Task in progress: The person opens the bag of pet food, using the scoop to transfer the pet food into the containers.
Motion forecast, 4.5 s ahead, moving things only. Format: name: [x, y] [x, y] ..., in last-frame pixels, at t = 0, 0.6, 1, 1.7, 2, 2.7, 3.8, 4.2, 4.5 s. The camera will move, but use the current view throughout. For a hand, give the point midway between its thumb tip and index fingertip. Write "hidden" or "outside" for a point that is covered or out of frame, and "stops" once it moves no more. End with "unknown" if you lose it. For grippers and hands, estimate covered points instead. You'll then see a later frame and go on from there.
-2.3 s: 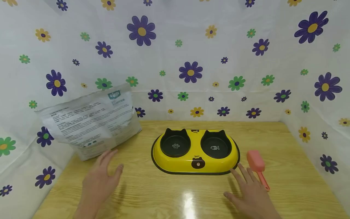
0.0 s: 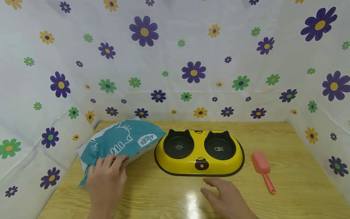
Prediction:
left hand: [122, 156] [133, 164] [133, 163] [128, 158] [121, 150] [129, 161] [129, 170] [129, 168] [130, 167]
right hand: [193, 181] [155, 172] [149, 162] [142, 158] [133, 145] [131, 161] [133, 169] stops

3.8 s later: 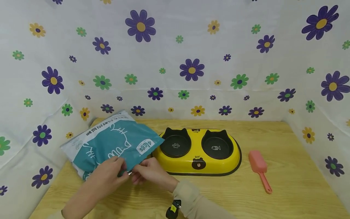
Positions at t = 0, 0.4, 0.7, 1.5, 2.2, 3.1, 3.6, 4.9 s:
left hand: [124, 169] [124, 167] [126, 166] [129, 167] [128, 163] [125, 163] [124, 159] [118, 155]
right hand: [128, 168] [129, 166] [131, 166] [132, 166] [133, 166] [136, 165] [139, 167] [143, 158]

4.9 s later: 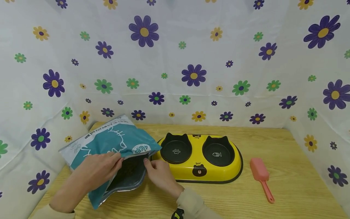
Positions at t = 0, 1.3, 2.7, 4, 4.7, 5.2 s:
pink plastic scoop: [261, 176] [261, 176] [261, 176] [261, 176] [198, 166] [145, 172]
left hand: [118, 161] [119, 162] [108, 144] stops
right hand: [143, 164] [147, 166] [195, 165] [255, 184] [199, 171] [148, 175]

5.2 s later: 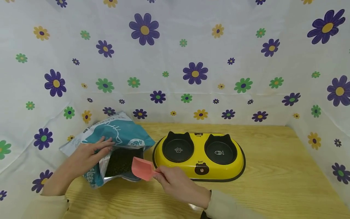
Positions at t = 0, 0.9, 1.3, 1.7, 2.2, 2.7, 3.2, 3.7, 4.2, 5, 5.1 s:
pink plastic scoop: [148, 171] [135, 155] [134, 160] [136, 165] [134, 166] [135, 167] [139, 167] [140, 166] [154, 166] [186, 146] [187, 148]
right hand: [151, 173] [139, 157] [135, 165] [136, 165] [136, 166] [139, 167] [145, 169] [146, 168] [160, 168] [185, 150] [186, 150]

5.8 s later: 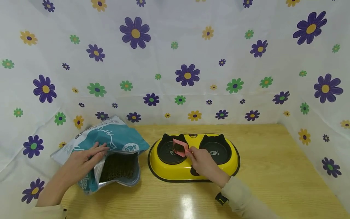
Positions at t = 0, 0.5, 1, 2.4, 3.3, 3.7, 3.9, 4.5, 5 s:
pink plastic scoop: [183, 150] [182, 147] [182, 148] [144, 176] [129, 162] [125, 164] [126, 168] [131, 166] [129, 173]
right hand: [181, 154] [181, 154] [182, 153] [146, 177] [133, 164] [130, 165] [132, 167] [133, 172] [130, 175]

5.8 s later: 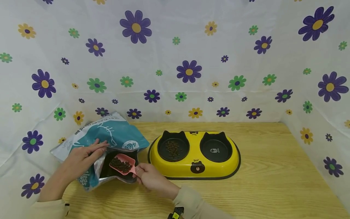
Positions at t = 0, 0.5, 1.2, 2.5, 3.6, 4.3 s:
pink plastic scoop: [127, 167] [129, 168] [155, 157] [183, 145] [182, 143] [178, 146]
right hand: [132, 168] [137, 169] [160, 158] [182, 147] [182, 145] [181, 149]

